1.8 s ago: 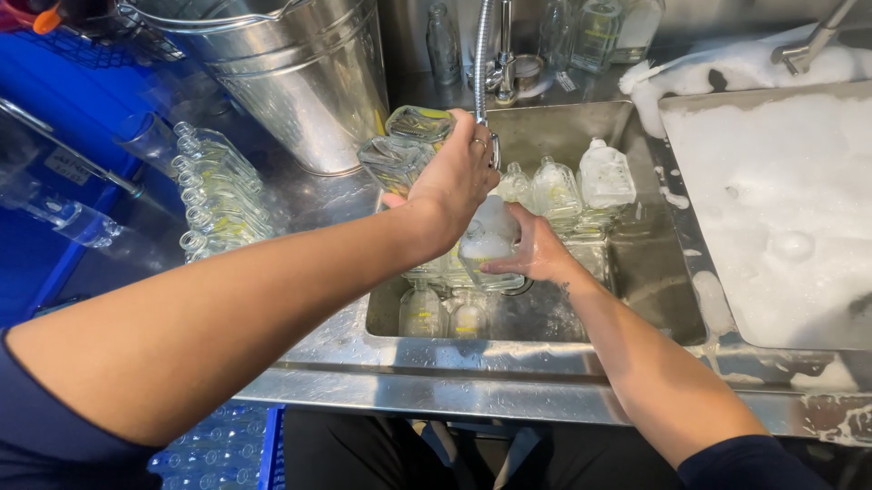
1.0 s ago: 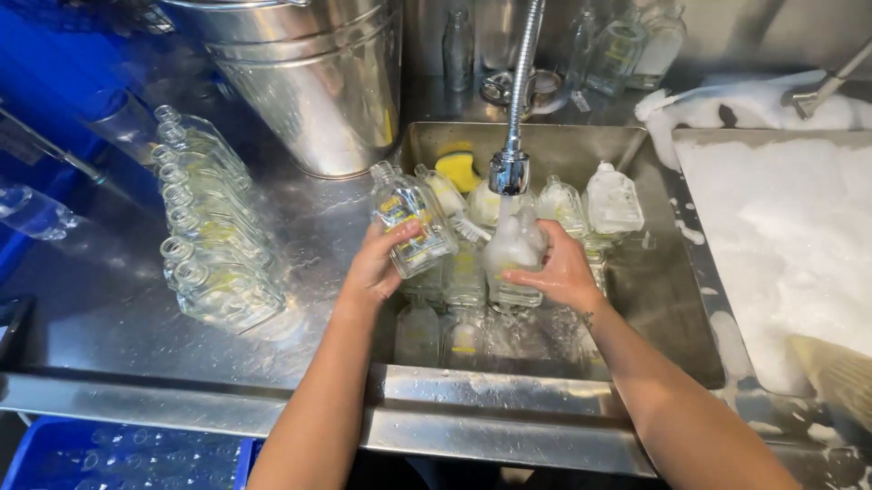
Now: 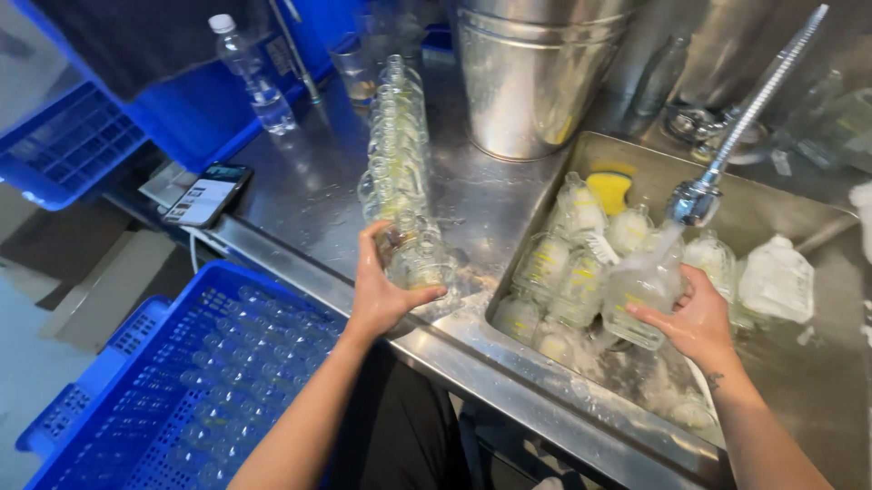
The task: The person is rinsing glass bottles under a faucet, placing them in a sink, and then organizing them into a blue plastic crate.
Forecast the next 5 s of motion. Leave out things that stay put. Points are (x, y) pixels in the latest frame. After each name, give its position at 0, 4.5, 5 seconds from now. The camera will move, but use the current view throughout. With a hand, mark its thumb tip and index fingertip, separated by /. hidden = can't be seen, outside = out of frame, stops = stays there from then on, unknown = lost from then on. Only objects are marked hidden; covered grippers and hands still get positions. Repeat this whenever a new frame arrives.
left hand: (446, 288)/(395, 224) outside outside

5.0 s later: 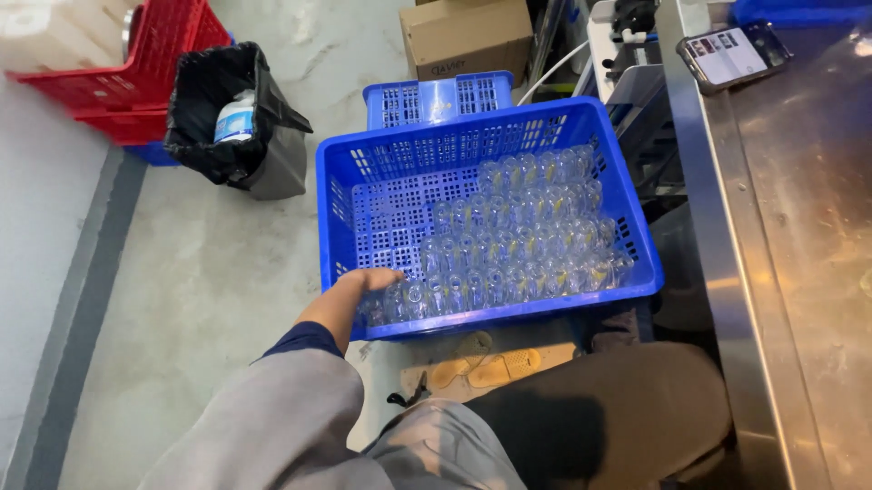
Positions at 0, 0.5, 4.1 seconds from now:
left hand: (394, 274)/(395, 284) (402, 279)/(398, 294) (710, 257)/(675, 266)

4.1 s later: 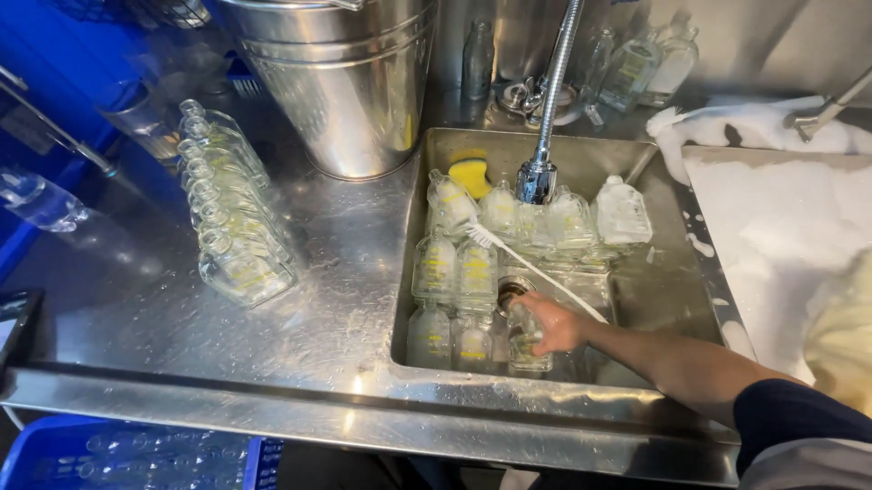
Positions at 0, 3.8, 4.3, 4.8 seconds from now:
white bottle brush: (531, 268) (543, 244) (537, 259) (533, 258)
left hand: (155, 449)/outside outside (120, 454)/(88, 457) (257, 208)/(211, 152)
right hand: (535, 355)/(512, 309) (592, 305)/(587, 291) (577, 319)/(574, 306) (581, 320)/(571, 293)

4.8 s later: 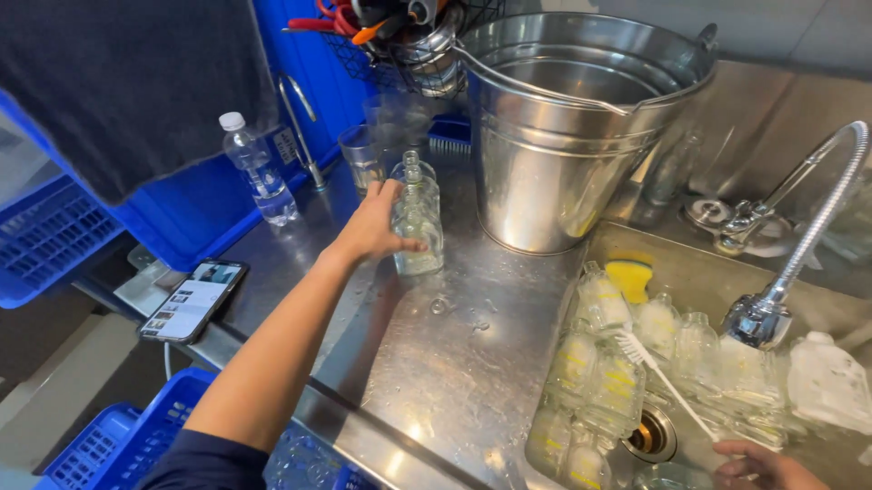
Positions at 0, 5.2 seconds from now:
left hand: (428, 251)/(406, 193) outside

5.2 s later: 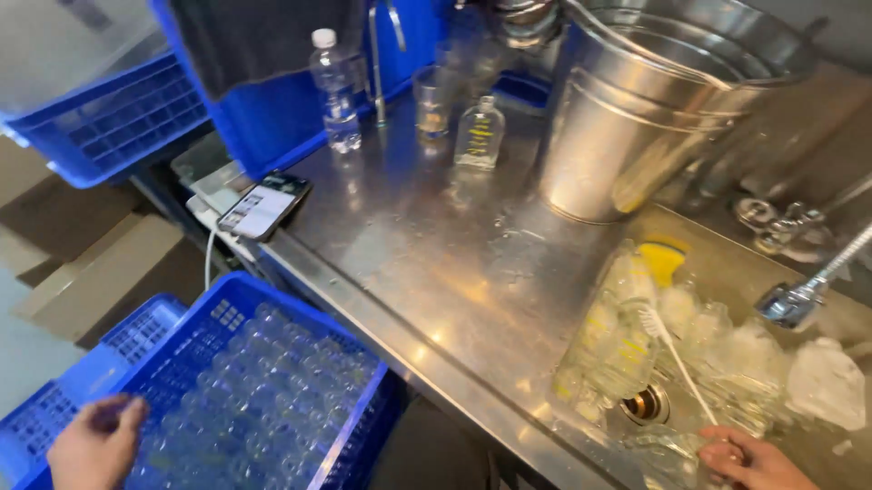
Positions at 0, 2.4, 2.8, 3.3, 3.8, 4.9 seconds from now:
clear glass bottles with yellow print: (664, 456) (664, 456) (664, 456) (664, 456) (664, 456) (659, 426)
white bottle brush: (679, 365) (746, 327) stops
right hand: (707, 451)/(699, 433) (732, 297)/(766, 253) (724, 236)/(736, 184) (667, 310)/(657, 324) (676, 339)/(667, 346) (668, 455)/(660, 397)

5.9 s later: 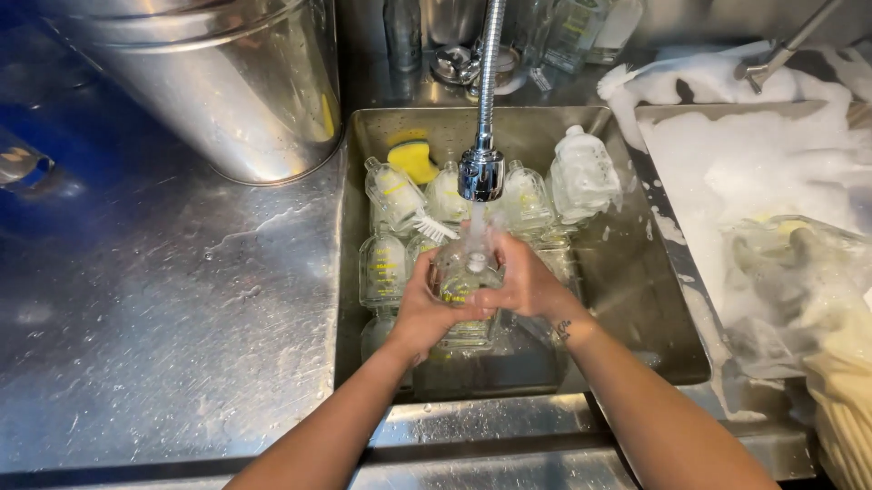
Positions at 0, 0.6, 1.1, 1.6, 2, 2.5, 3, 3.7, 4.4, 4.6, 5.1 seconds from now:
clear glass bottles with yellow print: (467, 276) (466, 267) (473, 260) (468, 257) (476, 258) (484, 261) (482, 260) (435, 253) (379, 249) (383, 251) (373, 247)
foam-covered glass bottle: (585, 173) (585, 173) (585, 173) (585, 173) (585, 173) (588, 172) (581, 172) (509, 239) (451, 266) (456, 258) (440, 270)
left hand: (496, 311)/(455, 258) (497, 287)/(449, 236) (495, 249)/(456, 214) (460, 233)/(443, 221) (407, 226)/(419, 258) (509, 244)/(442, 248) (492, 238)/(451, 250) (457, 250)/(395, 229) (399, 245)/(348, 209) (402, 252)/(348, 209) (393, 248)/(345, 208)
right hand: (457, 307)/(460, 242) (461, 256)/(466, 220) (487, 217)/(487, 211) (468, 232)/(477, 226) (472, 227)/(469, 217) (576, 182)/(583, 202) (594, 163)/(594, 199) (536, 220)/(525, 240) (447, 255)/(464, 248) (456, 248)/(467, 238) (441, 300)/(437, 251)

